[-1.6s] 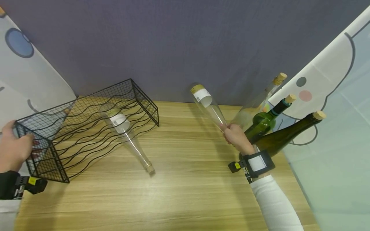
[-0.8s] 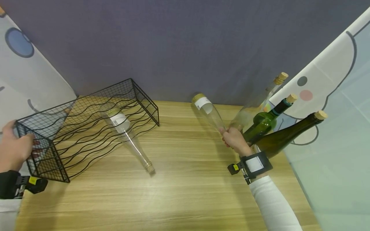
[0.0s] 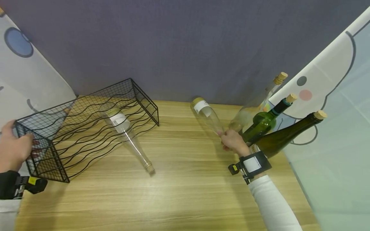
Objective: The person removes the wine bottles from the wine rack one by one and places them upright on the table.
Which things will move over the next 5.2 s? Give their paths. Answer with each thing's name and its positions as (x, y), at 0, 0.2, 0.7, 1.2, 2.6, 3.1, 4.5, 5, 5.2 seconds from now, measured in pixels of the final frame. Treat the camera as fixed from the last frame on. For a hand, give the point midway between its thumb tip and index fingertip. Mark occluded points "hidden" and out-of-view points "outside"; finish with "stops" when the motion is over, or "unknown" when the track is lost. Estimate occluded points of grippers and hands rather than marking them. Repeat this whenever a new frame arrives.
clear corked bottle with small white label near base: (209, 117) (207, 117) (206, 116) (204, 114) (207, 113) (206, 113) (198, 133) stops
right hand: (220, 138) (219, 136) (220, 133) (219, 124) (237, 105) (236, 104) (199, 139) (202, 136) (203, 132)

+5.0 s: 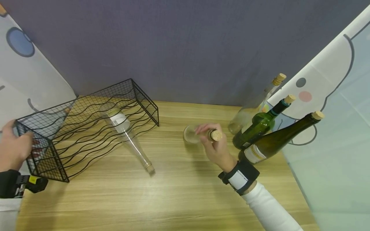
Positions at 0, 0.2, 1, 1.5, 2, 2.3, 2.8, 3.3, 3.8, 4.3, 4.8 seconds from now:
clear corked bottle with small white label near base: (197, 134) (198, 136) (201, 142) (199, 145) (199, 147) (199, 147) (198, 147) (195, 142) (195, 137) (195, 133) (194, 128)
right hand: (203, 135) (204, 132) (205, 126) (204, 126) (198, 131) (196, 134) (194, 135) (194, 129) (194, 121) (194, 120) (194, 115)

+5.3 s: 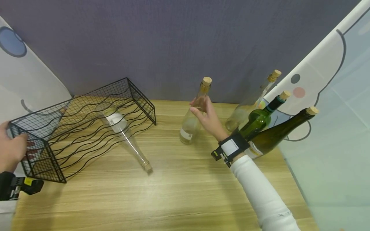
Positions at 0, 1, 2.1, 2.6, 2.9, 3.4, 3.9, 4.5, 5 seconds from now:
clear corked bottle with small white label near base: (193, 118) (201, 109) (226, 110) (231, 112) (233, 113) stops
right hand: (192, 104) (201, 94) (232, 94) (238, 96) (239, 97) (241, 98) (241, 98) (247, 87) (257, 66)

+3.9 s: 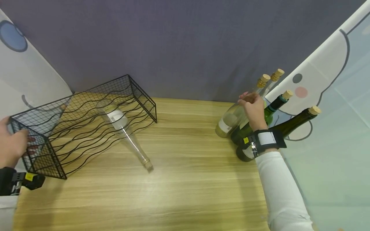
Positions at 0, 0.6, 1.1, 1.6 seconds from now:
right hand: (243, 97) (249, 86) (260, 65) (255, 42)

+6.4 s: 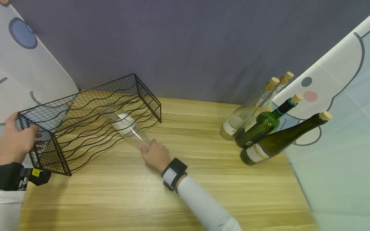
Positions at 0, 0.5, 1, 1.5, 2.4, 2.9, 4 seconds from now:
clear corked bottle with wide white label: (128, 128) (131, 130) (136, 131) (141, 133) (150, 133) (158, 134) (171, 126)
right hand: (142, 150) (148, 152) (154, 150) (162, 149) (175, 148) (185, 147) (206, 138)

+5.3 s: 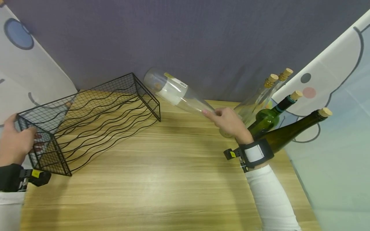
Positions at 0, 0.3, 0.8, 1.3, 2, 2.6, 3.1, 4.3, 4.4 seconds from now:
clear corked bottle with wide white label: (180, 95) (185, 89) (195, 85) (200, 85) (204, 96) (204, 108) (202, 111) stops
right hand: (212, 118) (214, 115) (214, 114) (217, 115) (220, 121) (217, 130) (214, 132) (212, 130) (212, 128)

